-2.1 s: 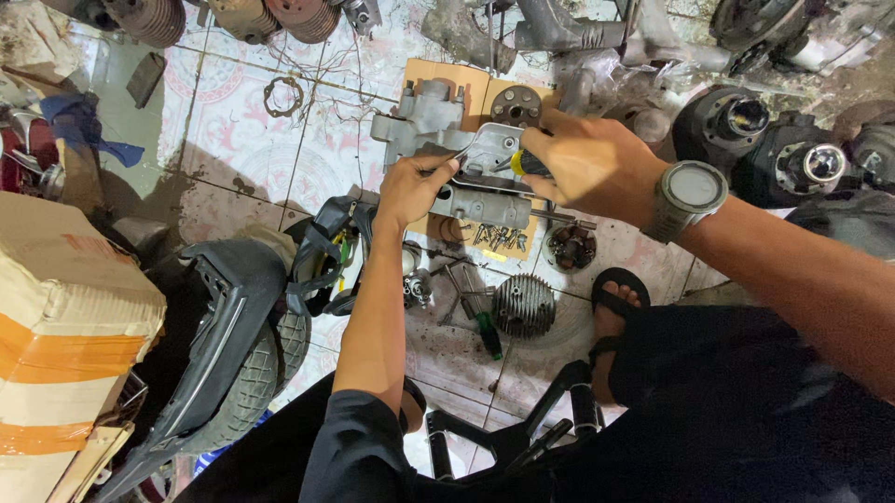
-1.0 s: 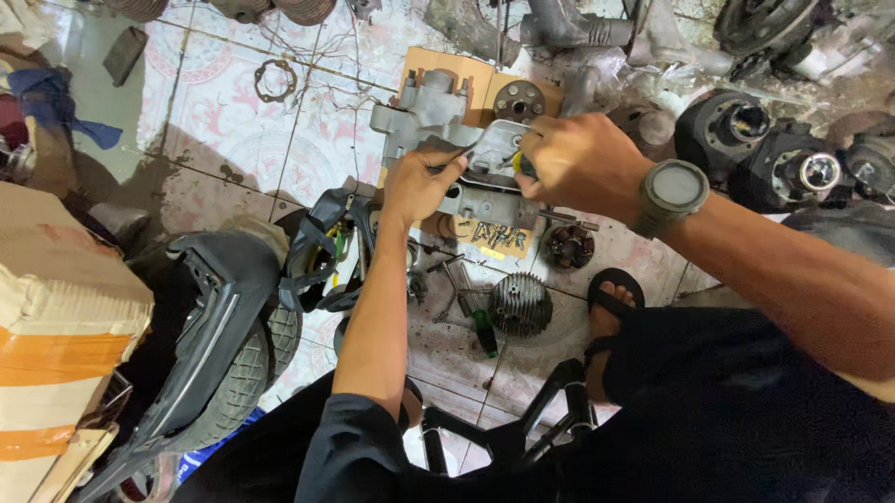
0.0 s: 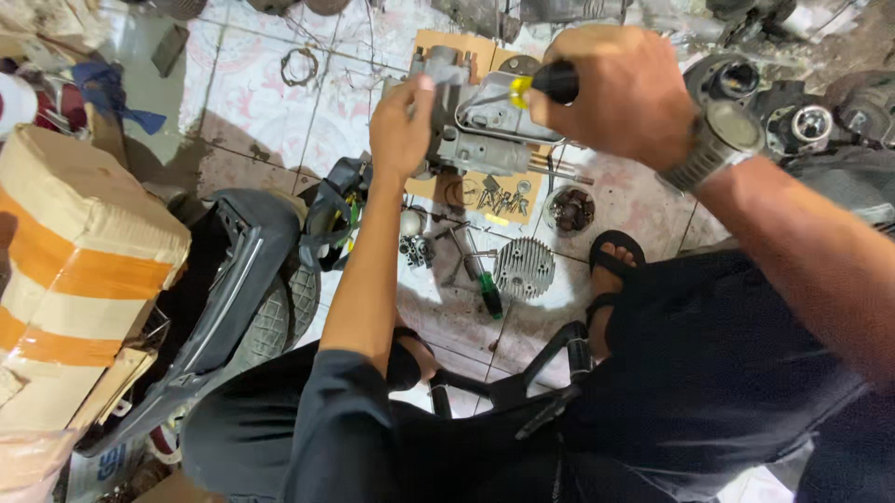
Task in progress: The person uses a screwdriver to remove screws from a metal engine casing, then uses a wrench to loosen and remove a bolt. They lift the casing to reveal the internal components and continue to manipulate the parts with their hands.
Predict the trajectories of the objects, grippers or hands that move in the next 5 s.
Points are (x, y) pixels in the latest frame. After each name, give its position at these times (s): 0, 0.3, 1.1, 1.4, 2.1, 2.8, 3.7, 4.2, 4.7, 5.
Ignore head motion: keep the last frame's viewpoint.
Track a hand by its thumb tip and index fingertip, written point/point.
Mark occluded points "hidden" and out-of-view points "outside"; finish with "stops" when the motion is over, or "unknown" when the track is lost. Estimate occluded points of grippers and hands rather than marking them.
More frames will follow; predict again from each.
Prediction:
yellow and black handled screwdriver: (520, 92) (476, 153) (501, 221) (514, 208) (503, 221) (509, 211) stops
left hand: (424, 82)/(427, 78) (353, 133)/(411, 153) (348, 181)/(367, 188) (441, 195)/(439, 192) (467, 194)/(464, 196) (510, 198)/(507, 194) (504, 74)/(498, 69) stops
right hand: (544, 73)/(571, 92) (521, 161)/(511, 140) (526, 212)/(522, 230) (532, 225)/(535, 213) (518, 223)/(513, 212) (516, 196)/(514, 194) (566, 124)/(569, 118) stops

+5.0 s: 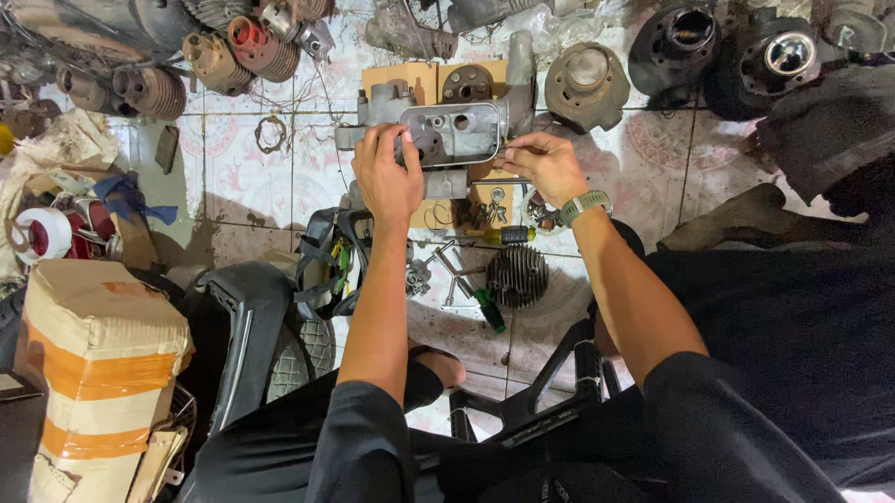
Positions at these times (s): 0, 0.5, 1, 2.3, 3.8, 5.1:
small silver combination wrench: (459, 258) (459, 258) (459, 258) (466, 285) (523, 170) (524, 128)
left hand: (405, 136)/(405, 132) (403, 135)/(405, 131) (405, 137)/(405, 133) (391, 177)/(383, 148) (409, 133)/(385, 117) (417, 135)/(395, 121)
right hand: (503, 152)/(507, 144) (502, 146)/(502, 150) (507, 142)/(503, 161) (473, 314)/(477, 317) (507, 168)/(512, 151) (518, 137)/(522, 118)

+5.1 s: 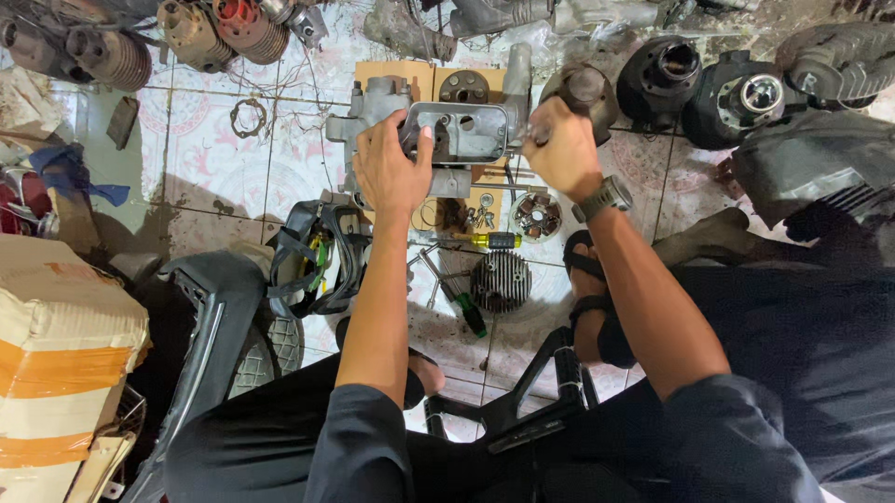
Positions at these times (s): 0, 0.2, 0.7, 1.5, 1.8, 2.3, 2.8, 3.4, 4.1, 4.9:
small silver combination wrench: (526, 138) (526, 127) (519, 161) (515, 167) (525, 151) (513, 180) (513, 181) (516, 169) (527, 137) (518, 157)
right hand: (524, 146)/(531, 128) (525, 117)/(541, 102) (509, 170)/(505, 163) (509, 172)/(516, 166) (520, 164)/(526, 160) (506, 179)/(510, 148) (502, 178)/(508, 172) (510, 176)/(508, 174) (524, 135)/(529, 135) (506, 167)/(499, 165)

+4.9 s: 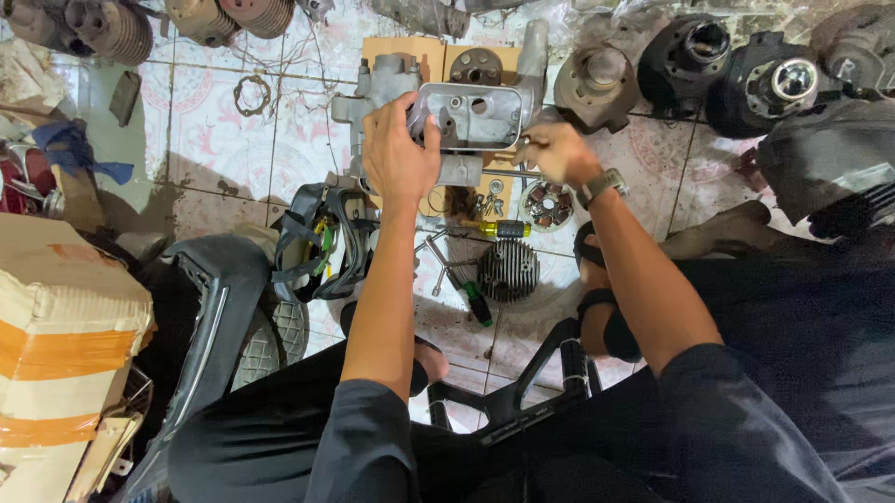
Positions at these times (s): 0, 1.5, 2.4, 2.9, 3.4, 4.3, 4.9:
small silver combination wrench: (533, 141) (535, 133) (538, 132) (560, 129) (557, 132) stops
left hand: (429, 120)/(415, 98) (431, 119)/(415, 97) (429, 119)/(415, 98) (429, 120)/(414, 98) (428, 119)/(413, 98) (486, 162)/(472, 105) (491, 155)/(465, 100)
right hand: (520, 151)/(512, 149) (528, 132)/(519, 150) (529, 138)/(524, 144) (560, 118)/(544, 125) (560, 125)/(564, 126) (540, 133)/(560, 126) (539, 137)/(570, 123)

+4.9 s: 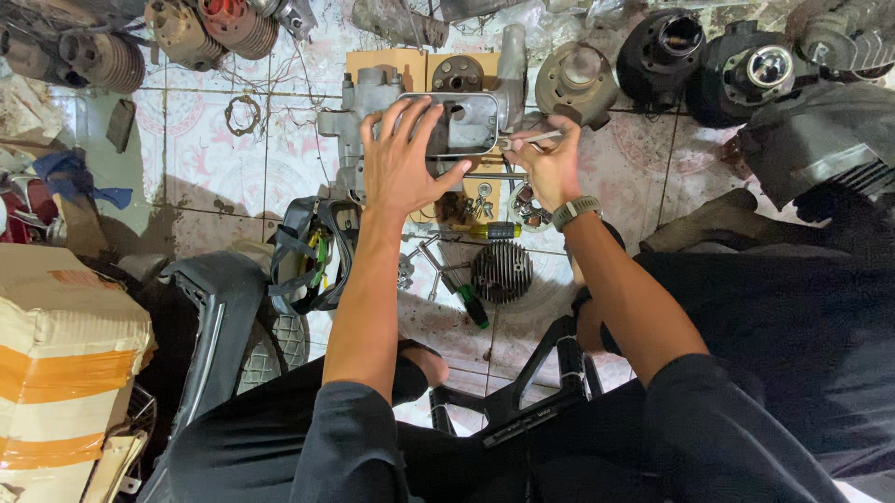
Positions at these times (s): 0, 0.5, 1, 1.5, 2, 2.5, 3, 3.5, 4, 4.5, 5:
small silver combination wrench: (534, 137) (534, 137) (531, 140) (532, 138) (533, 142) (515, 150) stops
right hand: (518, 139)/(549, 124) (519, 141)/(549, 119) (517, 141)/(523, 137) (508, 151)/(507, 134) (505, 153)/(504, 139) (507, 149)/(507, 149) (506, 147)/(504, 145) (507, 150)/(512, 143) (507, 146)/(517, 154) stops

